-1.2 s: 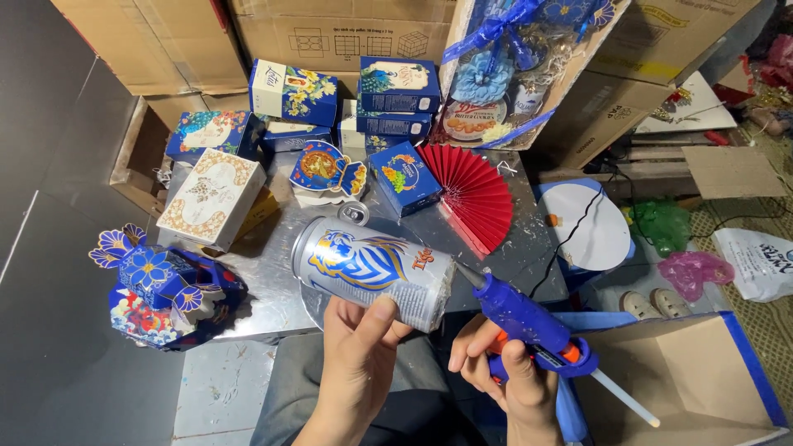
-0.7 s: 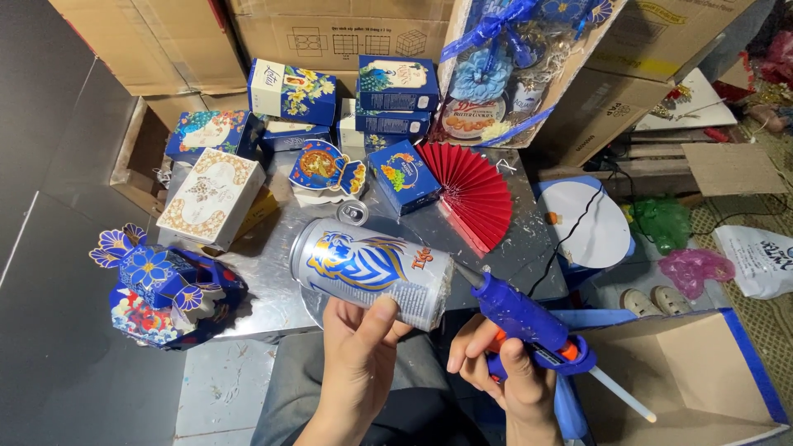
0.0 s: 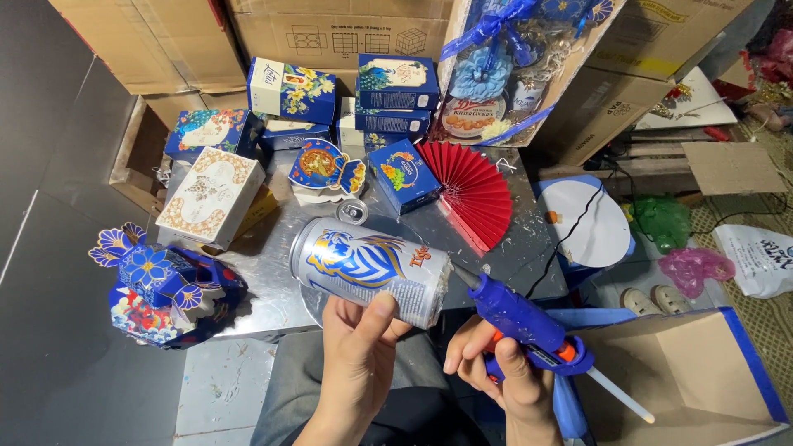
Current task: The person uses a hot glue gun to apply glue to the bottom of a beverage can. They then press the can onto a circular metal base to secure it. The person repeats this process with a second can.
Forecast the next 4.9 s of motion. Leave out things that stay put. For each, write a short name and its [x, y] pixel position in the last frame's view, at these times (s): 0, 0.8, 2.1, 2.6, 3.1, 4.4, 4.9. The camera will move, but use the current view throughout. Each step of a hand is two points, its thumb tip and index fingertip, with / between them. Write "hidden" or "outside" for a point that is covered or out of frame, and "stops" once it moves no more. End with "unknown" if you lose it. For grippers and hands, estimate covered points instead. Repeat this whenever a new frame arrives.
silver Tiger beer can: [369, 271] [369, 268] [382, 261] [376, 262] [376, 267] [379, 267] [404, 273]
blue hot glue gun: [522, 321] [519, 320] [523, 332] [517, 342] [513, 356] [522, 319] [517, 327]
left hand: [387, 294]/[393, 268] [386, 290]/[394, 263] [383, 275]/[396, 255] [373, 277]/[387, 254] [377, 290]/[394, 259] [366, 283]/[398, 257] [372, 262]/[409, 255]
right hand: [504, 344]/[469, 352] [501, 342]/[464, 353] [505, 358]/[465, 352] [494, 339]/[466, 334] [481, 368]/[461, 372] [529, 348]/[477, 353] [517, 361]/[468, 353]

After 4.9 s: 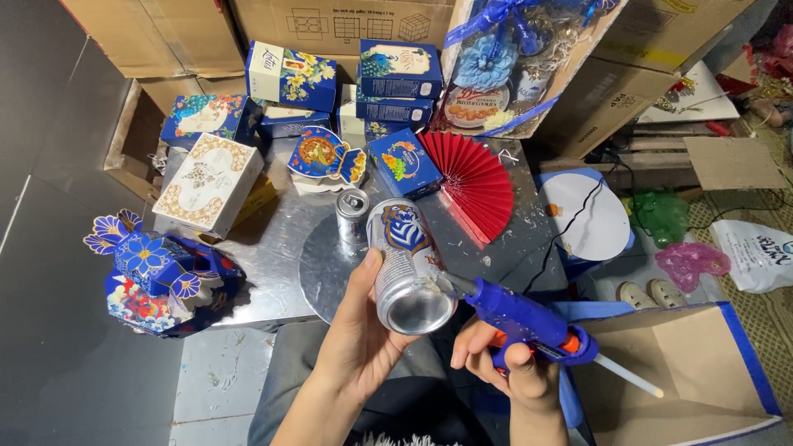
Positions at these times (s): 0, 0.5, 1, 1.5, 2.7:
silver Tiger beer can: [408, 265] [407, 268] [407, 267] [406, 267] [389, 258]
left hand: [375, 254]/[412, 247] [374, 254]/[411, 246] [373, 255]/[412, 247] [372, 255]/[408, 245] [397, 282]/[406, 265]
right hand: [521, 355]/[471, 346] [509, 357]/[465, 355] [509, 357]/[466, 355] [503, 360]/[464, 359] [509, 354]/[470, 341]

